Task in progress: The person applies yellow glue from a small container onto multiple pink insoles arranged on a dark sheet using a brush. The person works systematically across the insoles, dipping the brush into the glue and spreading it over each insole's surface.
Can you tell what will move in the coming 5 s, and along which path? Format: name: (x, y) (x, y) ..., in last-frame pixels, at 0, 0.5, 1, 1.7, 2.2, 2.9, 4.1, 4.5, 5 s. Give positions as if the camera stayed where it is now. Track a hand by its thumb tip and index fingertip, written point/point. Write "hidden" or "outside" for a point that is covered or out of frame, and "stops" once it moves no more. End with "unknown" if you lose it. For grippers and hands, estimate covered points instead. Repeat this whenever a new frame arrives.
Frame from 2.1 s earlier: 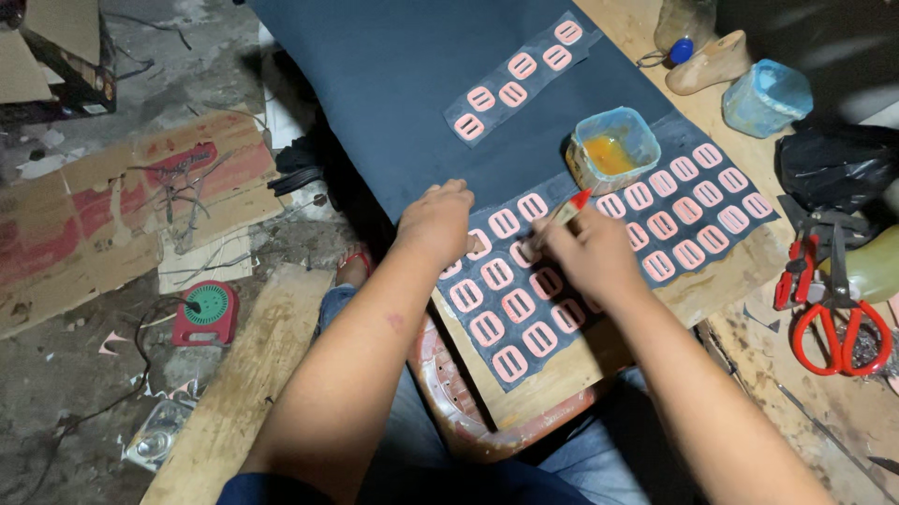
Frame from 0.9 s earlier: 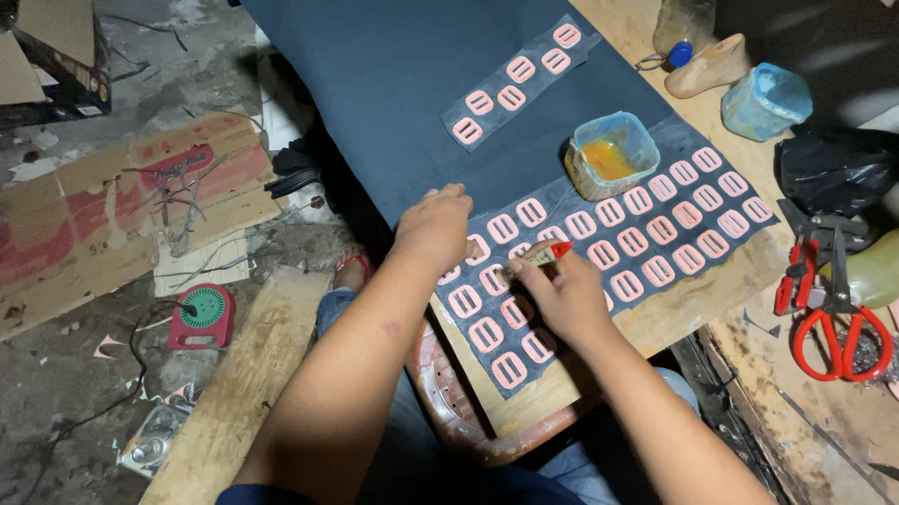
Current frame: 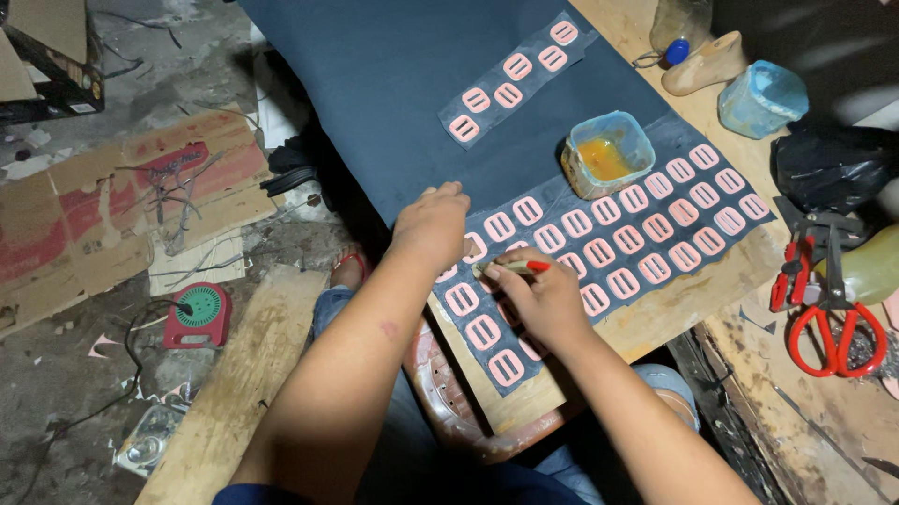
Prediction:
small glue brush with red-tipped handle: (513, 268) (524, 297) (539, 274) (643, 117) (551, 222) (532, 217) (547, 258) (552, 217) (543, 230)
left hand: (468, 252)/(463, 207) (467, 253)/(462, 209) (471, 252)/(485, 209) (501, 220)/(508, 206) stops
right hand: (500, 273)/(502, 271) (513, 309)/(506, 303) (529, 280)/(526, 265) (628, 116)/(652, 98) (533, 226)/(547, 228) (525, 233)/(527, 229) (536, 265)/(540, 263) (537, 228)/(546, 229) (528, 240)/(541, 235)

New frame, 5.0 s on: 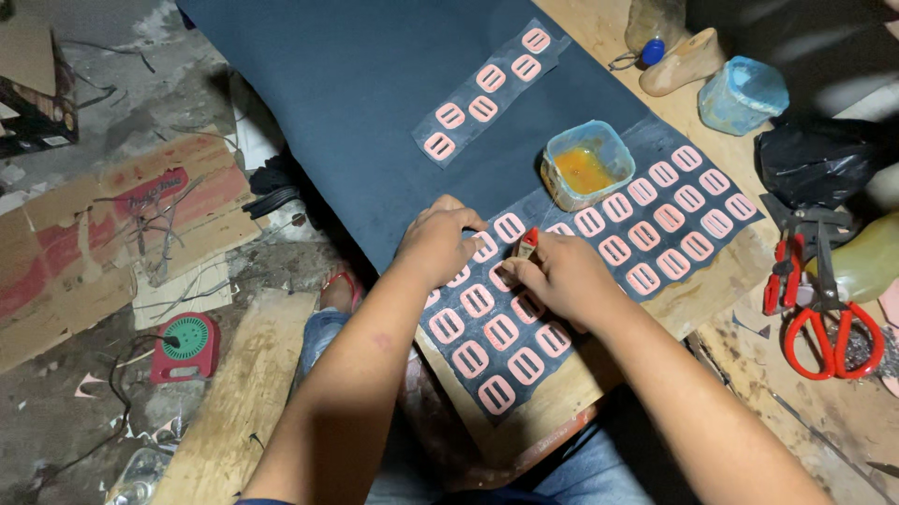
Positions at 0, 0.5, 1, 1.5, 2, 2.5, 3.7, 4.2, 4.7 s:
small glue brush with red-tipped handle: (523, 252) (525, 274) (544, 290) (542, 291) (529, 258) (552, 242) (542, 255) (538, 242) (600, 143)
right hand: (507, 265)/(521, 258) (515, 284)/(515, 269) (532, 298)/(526, 283) (531, 300)/(523, 289) (514, 273)/(510, 265) (527, 256)/(545, 265) (520, 262)/(530, 266) (518, 248)/(526, 258) (584, 147)/(609, 132)

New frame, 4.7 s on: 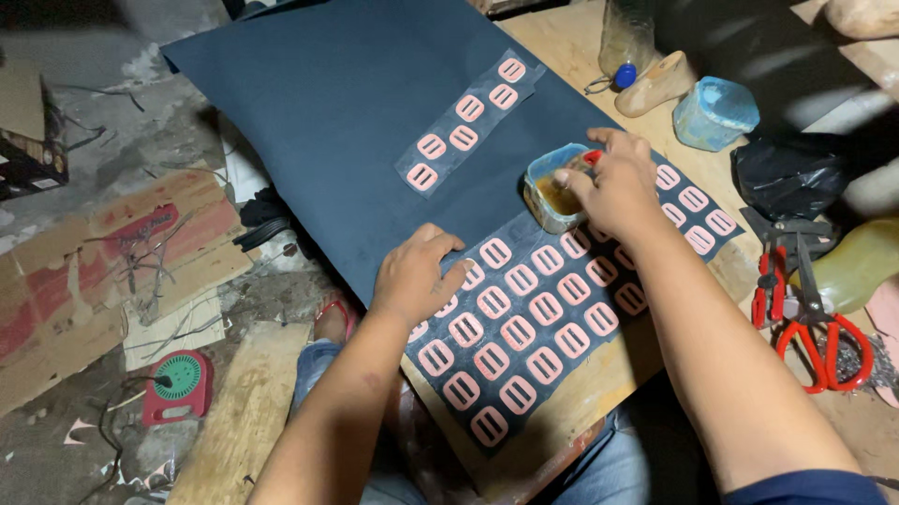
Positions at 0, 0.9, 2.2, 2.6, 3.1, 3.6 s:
small glue brush with red-tipped handle: (576, 171) (529, 249) (522, 238) (536, 242) (554, 282) (561, 282)
right hand: (560, 177)/(584, 160) (518, 253)/(536, 256) (508, 248)/(532, 249) (521, 251)/(540, 253) (537, 297)/(531, 284) (548, 285)/(542, 278)

